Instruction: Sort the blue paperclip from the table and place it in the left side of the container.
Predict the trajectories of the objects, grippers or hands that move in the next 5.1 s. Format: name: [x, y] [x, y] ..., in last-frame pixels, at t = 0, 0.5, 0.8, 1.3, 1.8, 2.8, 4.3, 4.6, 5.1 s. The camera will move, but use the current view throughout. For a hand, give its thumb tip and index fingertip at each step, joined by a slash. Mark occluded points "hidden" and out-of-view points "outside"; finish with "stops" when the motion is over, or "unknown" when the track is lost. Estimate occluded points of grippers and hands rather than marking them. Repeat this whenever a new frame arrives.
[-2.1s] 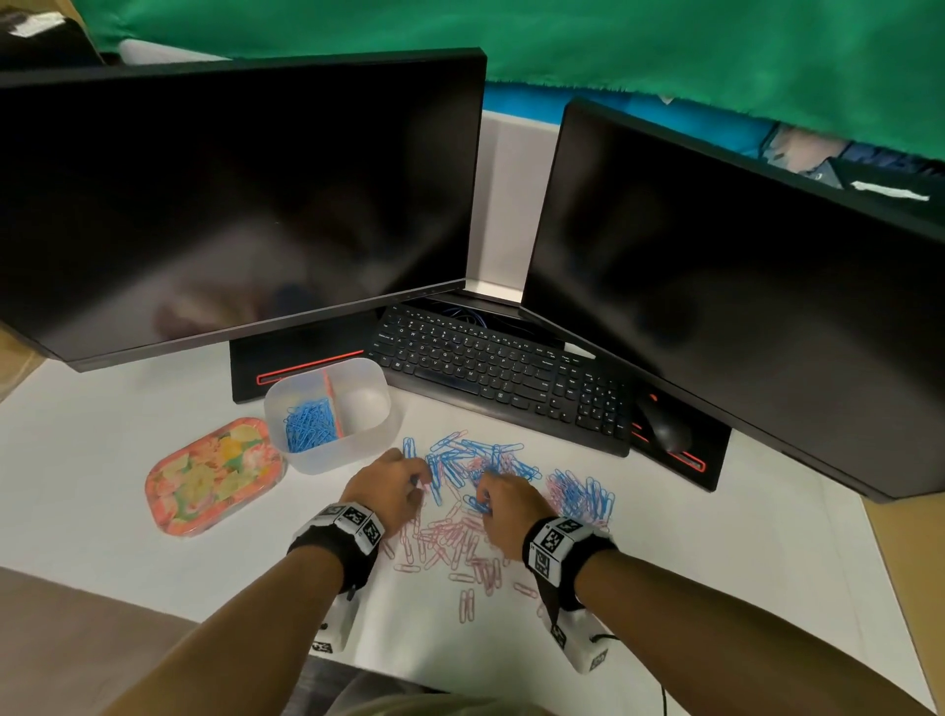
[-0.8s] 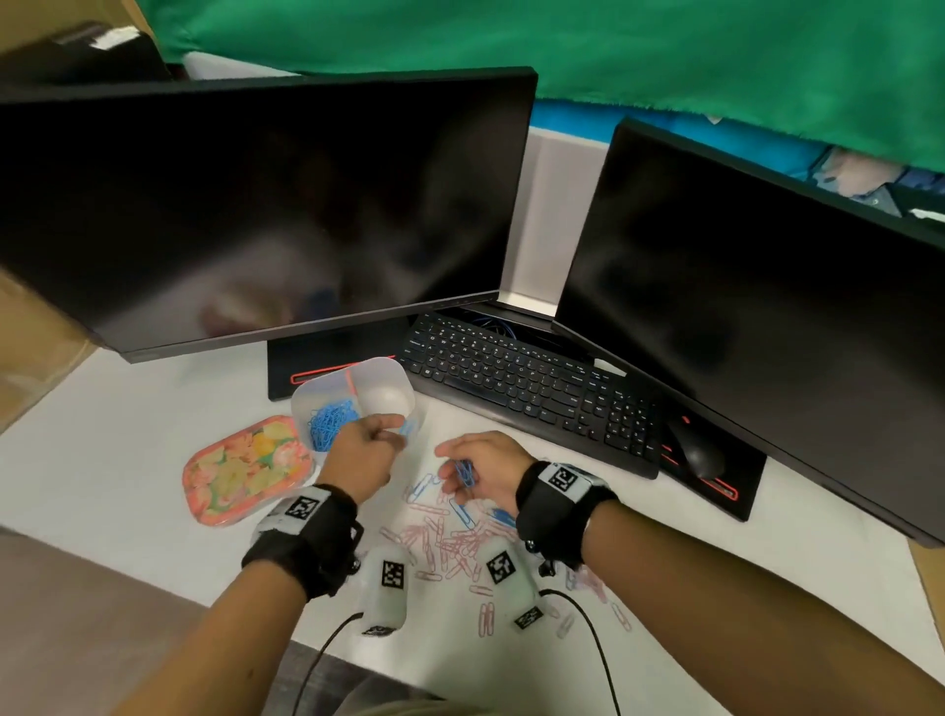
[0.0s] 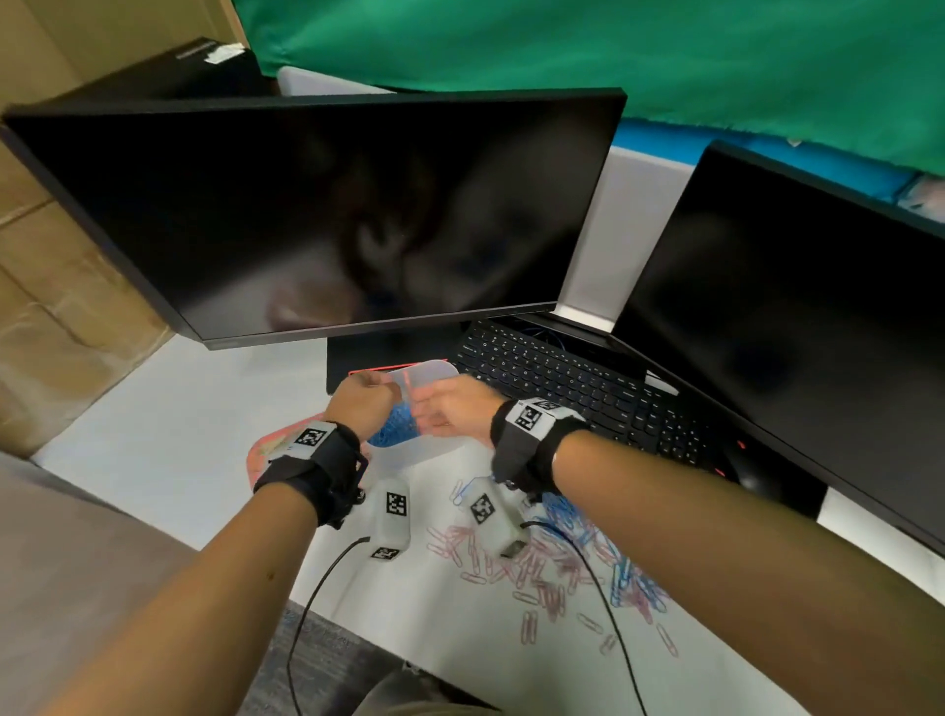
bunch of blue paperclips: hidden hidden hidden hidden hidden hidden [481, 469] [395, 416] hidden
bunch of blue paperclips: hidden hidden hidden hidden hidden [564, 502] [561, 452] [465, 408] hidden
left hand: [390, 391]/[397, 386] [475, 474]/[483, 469] [466, 481]/[461, 474] [467, 476]/[478, 476] [474, 473]/[487, 462] [505, 493]/[509, 495] [497, 446]/[502, 449] [391, 403]/[396, 416] [358, 362]/[365, 366]
right hand: [427, 412]/[414, 403] [574, 497]/[560, 507] [523, 515]/[518, 514] [506, 519]/[500, 511] [513, 525]/[496, 510] [564, 503]/[571, 494] [555, 441]/[550, 444] [455, 403]/[454, 405] [406, 382]/[403, 380]

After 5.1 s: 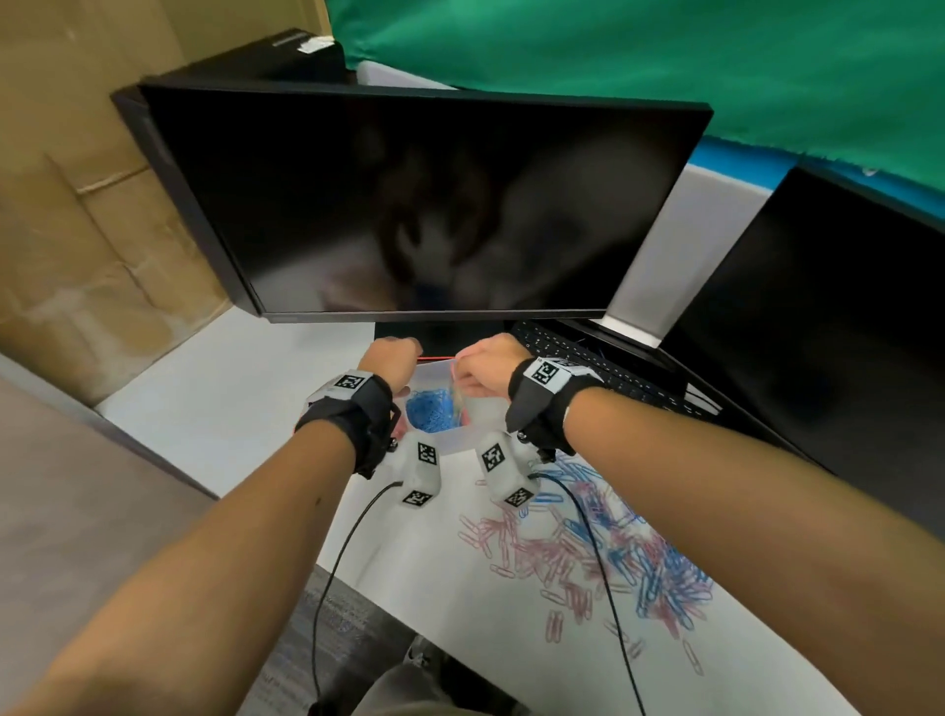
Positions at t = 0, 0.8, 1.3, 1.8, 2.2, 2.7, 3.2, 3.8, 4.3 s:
bunch of blue paperclips: hidden hidden hidden [594, 505] [598, 492] [541, 495] [566, 500] [599, 507] hidden
left hand: [413, 347]/[417, 352] [517, 496]/[535, 499] [518, 500]/[525, 503] [517, 477]/[527, 466] [515, 497]/[518, 491] [499, 481]/[514, 480] [501, 457]/[515, 464] [512, 467]/[506, 469] [534, 482]/[529, 482]
right hand: [458, 371]/[453, 369] [604, 533]/[594, 536] [607, 541]/[585, 527] [602, 515]/[583, 514] [585, 502]/[579, 503] [562, 494]/[541, 487] [569, 484]/[572, 501] [587, 518]/[587, 525] [596, 525]/[590, 526]

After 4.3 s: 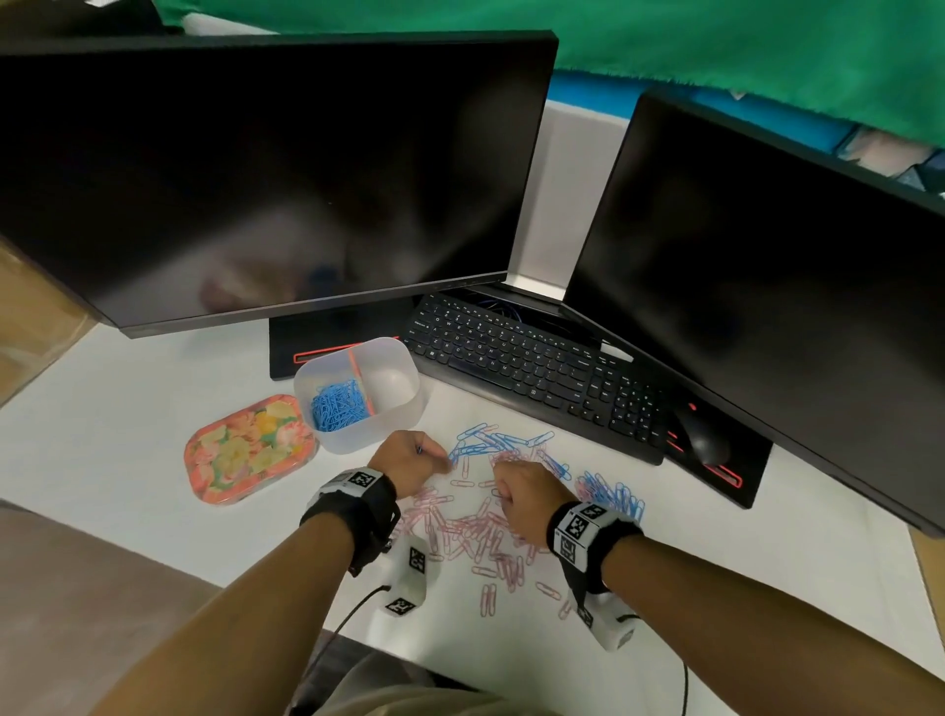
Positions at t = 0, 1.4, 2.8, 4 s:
left hand: [451, 462]/[446, 463] [323, 351]/[325, 367] [468, 428]/[466, 417] [439, 434]/[459, 431]
right hand: [519, 493]/[510, 496] [375, 402]/[355, 396] [523, 435]/[511, 433] [526, 426]/[521, 434]

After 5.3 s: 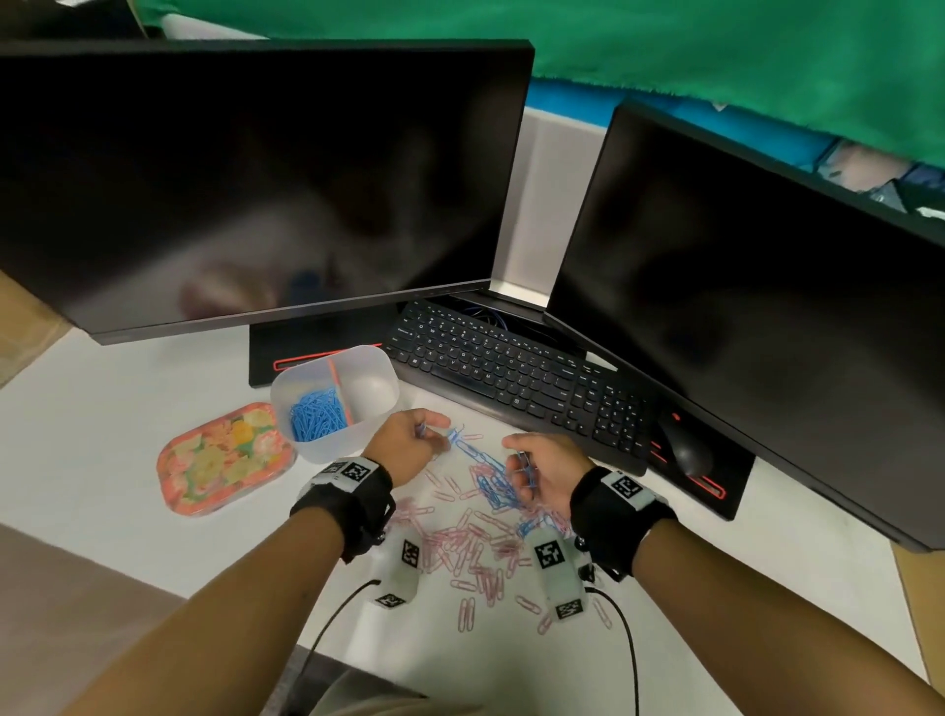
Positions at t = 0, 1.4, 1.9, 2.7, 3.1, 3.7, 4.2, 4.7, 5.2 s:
bunch of blue paperclips: hidden hidden [531, 536] hidden hidden [570, 529] [597, 537] [591, 550] hidden
left hand: [445, 439]/[451, 426] [462, 452]/[478, 459] [509, 532]/[522, 529] [541, 521]/[529, 517] [524, 522]/[524, 521] [489, 525]/[514, 497] [481, 495]/[490, 509] [467, 460]/[463, 485] [461, 453]/[473, 447]
right hand: [508, 448]/[503, 448] [560, 476]/[548, 484] [539, 542]/[533, 527] [587, 529]/[574, 534] [572, 533]/[566, 531] [563, 530]/[547, 513] [590, 512]/[598, 527] [573, 521]/[560, 537] [562, 558]/[543, 553]

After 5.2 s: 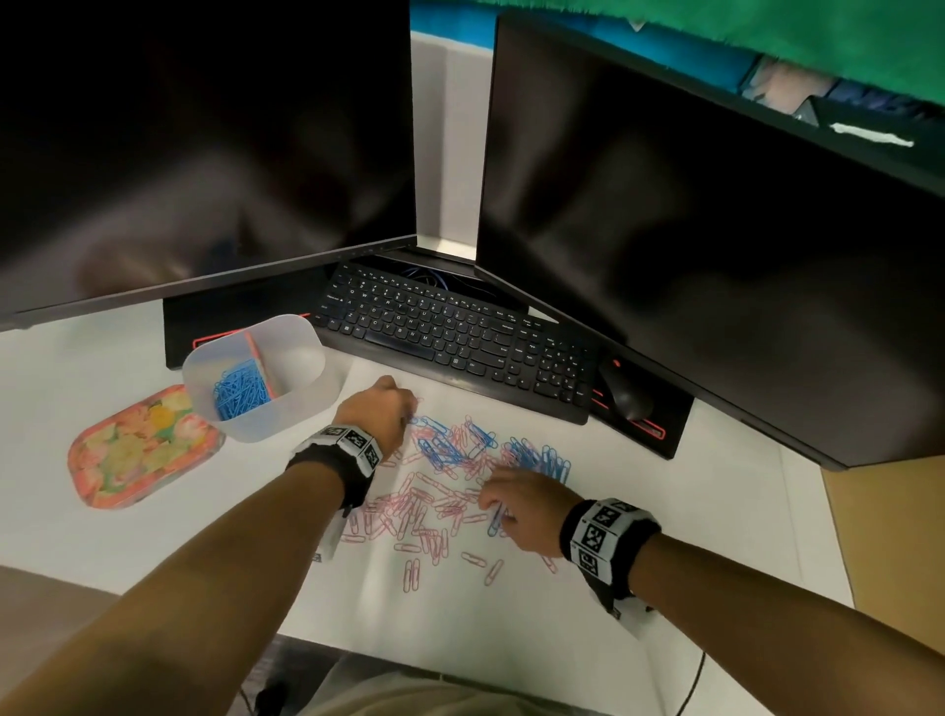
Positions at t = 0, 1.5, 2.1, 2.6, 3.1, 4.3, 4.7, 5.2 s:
bunch of blue paperclips: hidden hidden hidden hidden hidden [364, 415] [368, 425] [373, 436]
left hand: [399, 418]/[413, 412] [190, 363]/[200, 365] [331, 379]/[349, 376] [427, 455]/[440, 456] [391, 435]/[406, 435] [356, 410]/[365, 396] [394, 440]/[402, 433] [401, 461]/[402, 461]
right hand: [503, 511]/[486, 508] [229, 367]/[222, 362] [420, 362]/[407, 359] [501, 434]/[497, 429] [491, 443]/[489, 451] [490, 433]/[471, 425] [487, 431]/[475, 420] [490, 441]/[472, 435]

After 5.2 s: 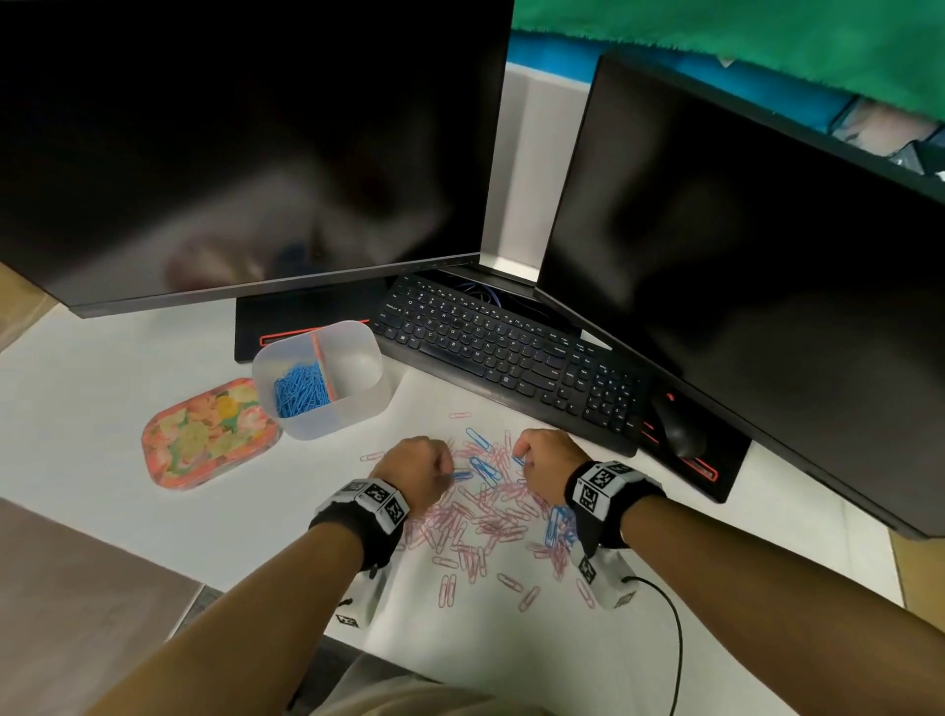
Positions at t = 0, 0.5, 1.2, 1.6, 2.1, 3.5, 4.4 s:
bunch of blue paperclips: [422, 447] [425, 459] [418, 452] [402, 459] [278, 385] hidden hidden
bunch of blue paperclips: [520, 461] [520, 448] [480, 466] [502, 443] [343, 389] hidden hidden
left hand: [446, 475]/[447, 474] [444, 474]/[456, 462] [416, 430]/[439, 441] [403, 430]/[424, 443] [267, 357]/[283, 361] [453, 480]/[458, 479] [466, 473]/[468, 466]
right hand: [535, 464]/[517, 455] [527, 461]/[510, 451] [486, 469]/[492, 471] [479, 462]/[477, 462] [328, 387]/[315, 383] [487, 438]/[474, 434] [522, 430]/[518, 433]

